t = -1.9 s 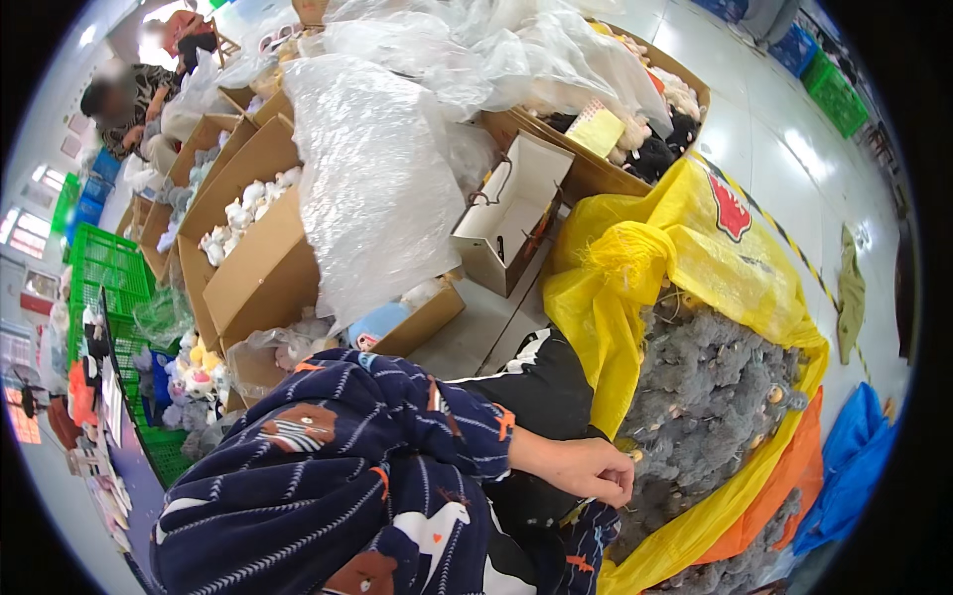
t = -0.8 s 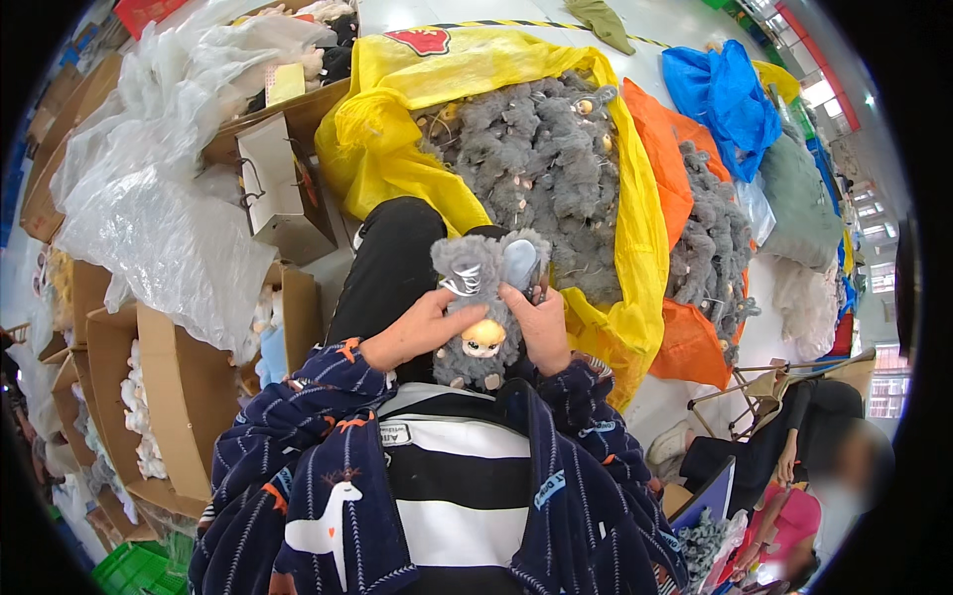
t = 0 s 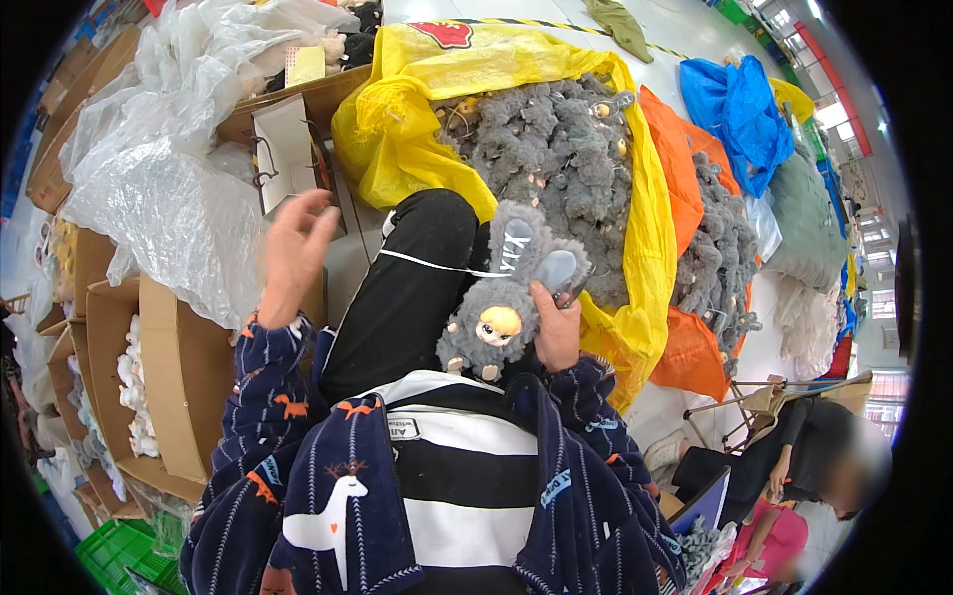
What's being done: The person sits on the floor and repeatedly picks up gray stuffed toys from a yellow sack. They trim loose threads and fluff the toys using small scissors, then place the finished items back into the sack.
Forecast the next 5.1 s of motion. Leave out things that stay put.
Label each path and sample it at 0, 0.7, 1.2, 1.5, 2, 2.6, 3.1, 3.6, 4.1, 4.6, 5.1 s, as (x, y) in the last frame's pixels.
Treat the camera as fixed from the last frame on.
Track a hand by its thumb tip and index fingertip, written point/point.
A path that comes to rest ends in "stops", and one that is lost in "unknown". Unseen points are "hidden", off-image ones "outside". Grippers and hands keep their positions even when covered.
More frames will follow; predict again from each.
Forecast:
gray plush bunny doll: (500, 302) (487, 299) (503, 286) (485, 265) (469, 232) (464, 227) (504, 194) (419, 220) (419, 243) (454, 225) (438, 232)
small thread scissors: (566, 297) (548, 294) (556, 277) (560, 286) (565, 304) (544, 308) (533, 285) (453, 329) (495, 292) (511, 288) (531, 292)
left hand: (331, 212)/(325, 199) (473, 237)/(466, 204) (490, 342)/(494, 310) (483, 314)/(492, 295) (479, 274)/(482, 251) (473, 265)/(478, 245) (471, 270)/(482, 236) (393, 241)/(405, 215) (392, 234)/(402, 217) (395, 221)/(413, 206) (365, 223)/(407, 209)
right hand: (534, 286)/(536, 278) (514, 282)/(515, 272) (530, 263)/(525, 262) (516, 314)/(521, 300) (525, 300)/(521, 284) (509, 313)/(520, 282) (526, 271)/(525, 291) (446, 323)/(442, 303) (453, 306)/(473, 262) (468, 301)/(485, 258) (475, 299)/(501, 260)

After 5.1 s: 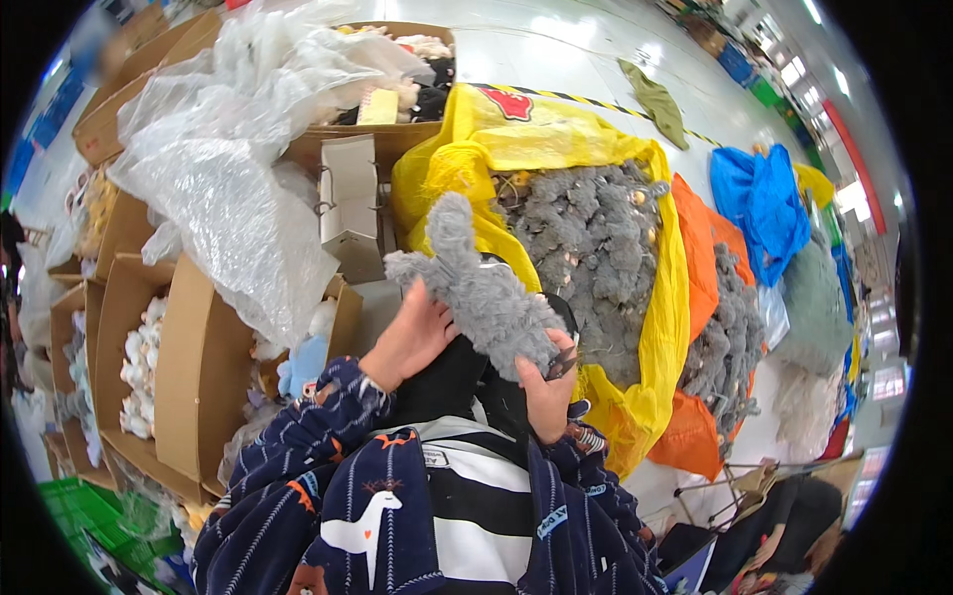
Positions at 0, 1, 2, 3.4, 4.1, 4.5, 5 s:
gray plush bunny doll: (479, 295) (435, 319) (528, 298) (738, 318) hidden hidden hidden
small thread scissors: (564, 361) hidden (567, 381) hidden (613, 379) (619, 406) (624, 437)
yellow woven sack: (558, 245) (558, 245) (558, 245) (586, 257) (586, 250) (612, 251) (588, 260)
left hand: (433, 278)/(469, 271) (427, 270)/(455, 267) (522, 351)/(534, 337) (494, 351)/(501, 340) (505, 367)/(510, 359) (500, 370)/(505, 364) (506, 377)/(514, 370)
right hand: (515, 361)/(542, 331) (491, 386)/(498, 368) (542, 370)/(550, 363) (658, 372)/(691, 370) (606, 370)/(595, 380) (533, 293)/(528, 319) (615, 428)/(608, 428)

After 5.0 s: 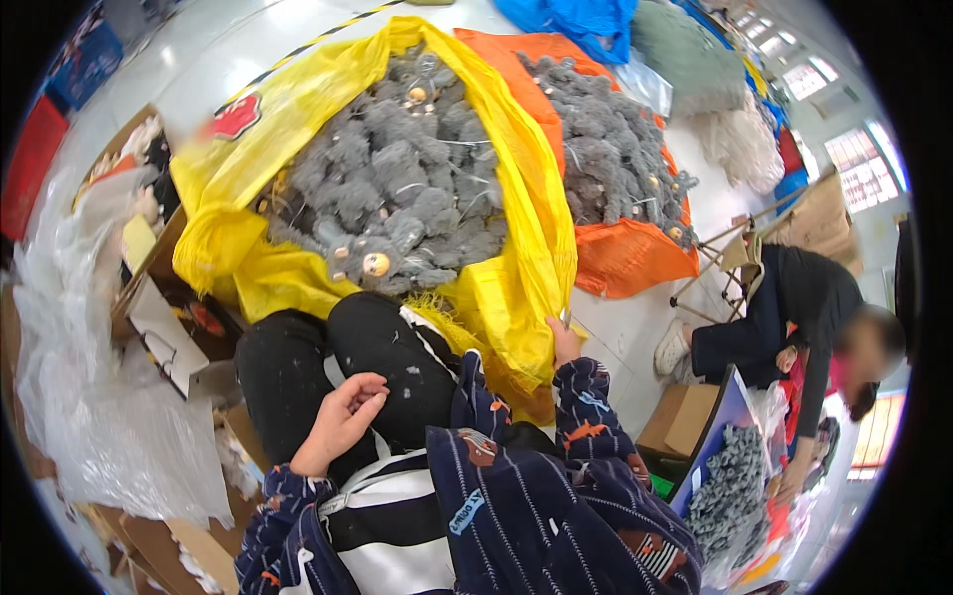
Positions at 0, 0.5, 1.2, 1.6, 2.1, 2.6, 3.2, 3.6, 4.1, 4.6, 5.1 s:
gray plush bunny doll: hidden hidden (424, 275) (433, 268) (448, 251) (386, 394) (377, 385) (385, 384) (372, 360) (366, 357) (365, 348)
small thread scissors: (566, 317) (565, 278) (505, 263) (474, 256) (520, 231) hidden hidden hidden (452, 367) (373, 394) (403, 391)
yellow woven sack: (390, 193) (368, 200) (356, 216) stops
left hand: (379, 399)/(383, 384) (384, 407)/(382, 387) (409, 421)/(412, 400) (335, 299)/(305, 274) (421, 379)/(423, 365) (382, 417)/(387, 403) (390, 447)/(370, 395) (406, 436)/(394, 399) (394, 411)/(381, 379) stops
right hand: (548, 319)/(545, 318) (556, 273)/(562, 265) (436, 299)/(441, 289) (461, 265)/(471, 255) (500, 255)/(495, 246) (457, 333)/(419, 320) (394, 367)/(387, 344) (385, 377)/(384, 344) (408, 379)/(405, 368) (369, 404)/(378, 388) (343, 421)/(330, 396)

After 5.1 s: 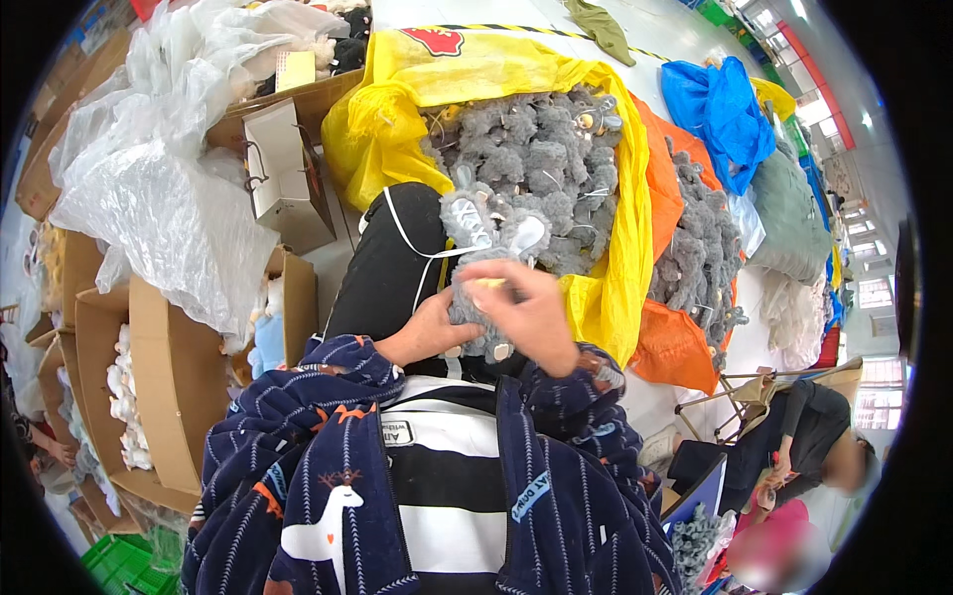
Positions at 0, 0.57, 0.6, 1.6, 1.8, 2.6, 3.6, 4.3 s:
gray plush bunny doll: (485, 268) (486, 274) (487, 275) (490, 258) (489, 260) (484, 269) (482, 269) (496, 284)
small thread scissors: (513, 311) (534, 326) (538, 322) (575, 330) (563, 319) (574, 330) (554, 300) hidden
left hand: (480, 334)/(477, 297) (484, 320)/(484, 291) (487, 321)/(486, 290) (490, 299)/(491, 278) unknown
right hand: (473, 293)/(473, 269) (513, 323)/(513, 321) (516, 320)/(513, 322) (544, 322)/(556, 312) (538, 309)/(542, 306) (541, 325)/(542, 315) (544, 310)/(550, 290) (493, 341)/(499, 292)

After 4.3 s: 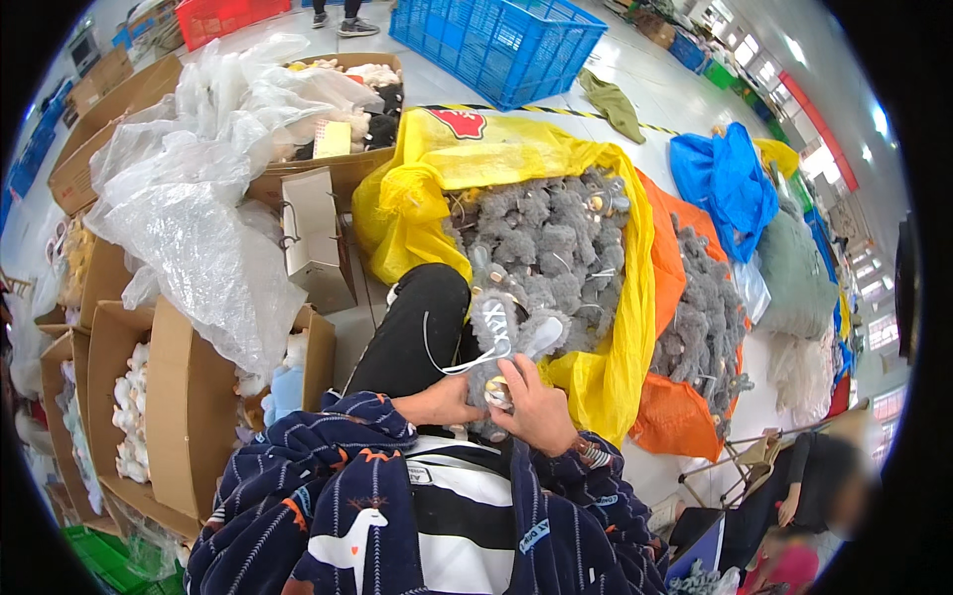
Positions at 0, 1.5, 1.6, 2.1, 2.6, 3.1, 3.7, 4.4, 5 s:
gray plush bunny doll: (503, 357) (511, 337) (513, 339) (501, 308) (457, 300) (465, 327) (498, 319) (443, 326) (447, 341)
small thread scissors: hidden (550, 404) (536, 405) (550, 390) (544, 383) (539, 376) (521, 419) hidden hidden
left hand: (487, 413)/(497, 381) (498, 381)/(490, 326) (499, 378)/(489, 323) (492, 353)/(478, 302) (452, 306)/(469, 297) (465, 308)/(473, 300) (483, 373)/(477, 379) (469, 367)/(476, 346) (472, 370)/(450, 377)
right hand: (498, 408)/(506, 364) (526, 410)/(539, 384) (509, 410)/(521, 388) (520, 388)/(530, 383) (490, 401)/(489, 389) (505, 387)/(514, 360) (537, 376)/(527, 366) (503, 396)/(516, 373) (527, 375)/(526, 369)

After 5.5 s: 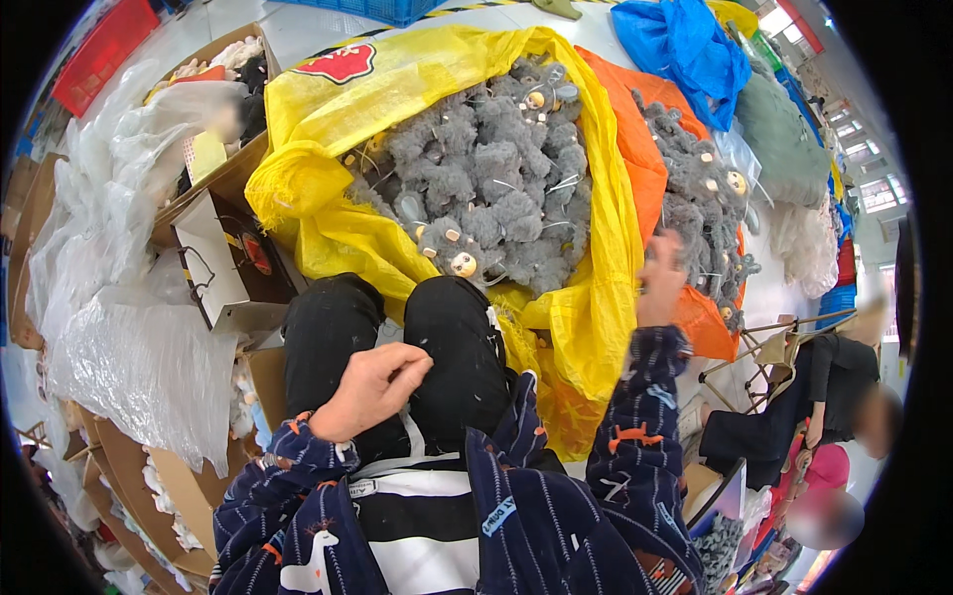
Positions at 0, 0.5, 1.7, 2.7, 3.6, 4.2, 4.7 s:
gray plush bunny doll: hidden (446, 248) (418, 403) (422, 400) (418, 357) (403, 340) (395, 334)
small thread scissors: hidden hidden (474, 374) hidden (503, 394) (467, 413) (489, 391)
left hand: (422, 370)/(423, 365) (459, 385)/(460, 381) (421, 390)/(433, 360) (419, 437)/(425, 405) (418, 414)/(421, 378) (414, 388)/(410, 349) (407, 392)/(415, 356)
right hand: (645, 247)/(648, 236) (447, 238)/(459, 238) (439, 379)/(443, 362) (446, 386)/(445, 353) (468, 395)/(465, 389) (444, 418)/(454, 398) (455, 401)/(462, 390)

